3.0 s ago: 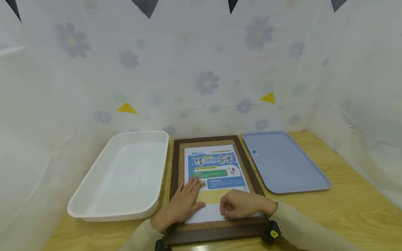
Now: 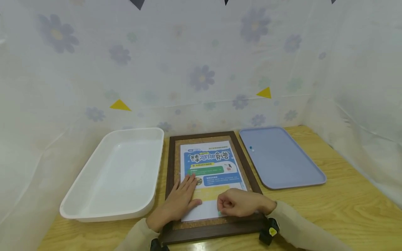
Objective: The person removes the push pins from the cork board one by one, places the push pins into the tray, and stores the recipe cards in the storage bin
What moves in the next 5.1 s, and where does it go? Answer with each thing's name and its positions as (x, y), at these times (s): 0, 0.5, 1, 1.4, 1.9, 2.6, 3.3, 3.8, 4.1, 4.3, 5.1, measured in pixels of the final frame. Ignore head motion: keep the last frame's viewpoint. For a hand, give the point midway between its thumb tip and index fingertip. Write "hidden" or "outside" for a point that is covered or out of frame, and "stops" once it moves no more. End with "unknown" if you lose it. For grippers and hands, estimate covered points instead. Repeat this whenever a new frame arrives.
light green push pin: (219, 213) (221, 203) (227, 191) (234, 176) (244, 164) (259, 157) hidden hidden hidden hidden hidden
right hand: (223, 213) (224, 204) (230, 191) (236, 178) (247, 166) (261, 157) (265, 153) (261, 155) (254, 155) (249, 156) (236, 157)

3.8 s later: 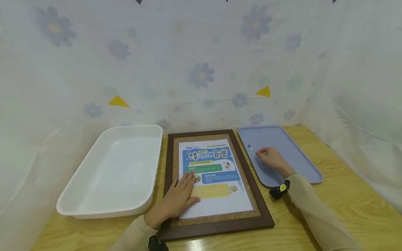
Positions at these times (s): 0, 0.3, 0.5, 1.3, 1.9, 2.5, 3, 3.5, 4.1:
right hand: (259, 154) (252, 154) (248, 154) (234, 155) (233, 156) (233, 154) (235, 151) (238, 163) (237, 162)

